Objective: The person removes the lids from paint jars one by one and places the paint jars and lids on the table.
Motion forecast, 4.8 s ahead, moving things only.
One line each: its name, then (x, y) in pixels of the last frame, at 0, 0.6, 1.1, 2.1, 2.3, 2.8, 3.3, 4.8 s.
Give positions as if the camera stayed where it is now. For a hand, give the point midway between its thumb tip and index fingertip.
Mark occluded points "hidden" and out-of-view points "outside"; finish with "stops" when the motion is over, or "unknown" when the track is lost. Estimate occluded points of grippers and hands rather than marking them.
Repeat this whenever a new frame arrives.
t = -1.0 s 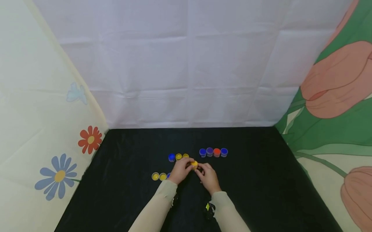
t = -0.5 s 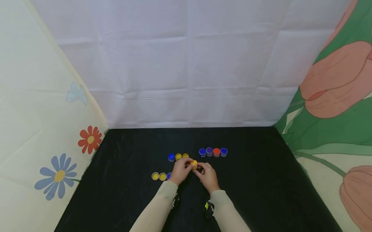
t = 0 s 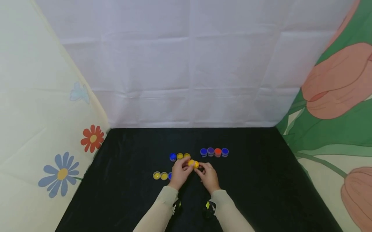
bright yellow paint jar: (196, 166) (195, 159) stops
bright yellow jar lid: (191, 163) (187, 172) (187, 176) (186, 177) (186, 176) (185, 176) hidden hidden
left hand: (200, 162) (199, 172) (196, 178) (193, 177) (192, 177) (190, 176) (195, 176) (212, 154)
right hand: (203, 168) (203, 161) (204, 159) (203, 159) (203, 159) (204, 160) (205, 160) (215, 160)

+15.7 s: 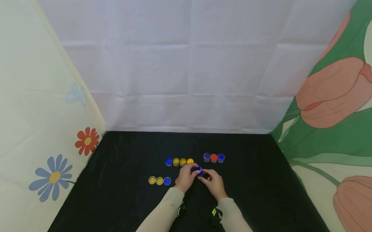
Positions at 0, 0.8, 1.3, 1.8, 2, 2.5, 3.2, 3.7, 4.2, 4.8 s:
blue paint jar: (200, 173) (199, 170) (198, 164) stops
blue jar lid: (198, 169) (189, 171) (192, 179) (191, 183) stops
left hand: (207, 169) (198, 170) (200, 181) (199, 184) (199, 183) (198, 183) (199, 183) (200, 182) (205, 172) (209, 159)
right hand: (208, 175) (207, 171) (206, 166) (206, 164) (205, 164) (206, 165) (207, 165) (212, 166) (218, 166) (218, 164)

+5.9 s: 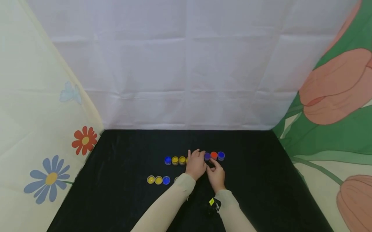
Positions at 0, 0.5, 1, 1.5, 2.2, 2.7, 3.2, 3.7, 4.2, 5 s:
purple paint jar: (207, 157) (206, 159) (207, 163) (207, 169) (205, 172) stops
left hand: (212, 157) (212, 158) (213, 162) (214, 168) (210, 170) stops
right hand: (216, 163) (216, 163) (216, 165) (217, 171) (214, 176) stops

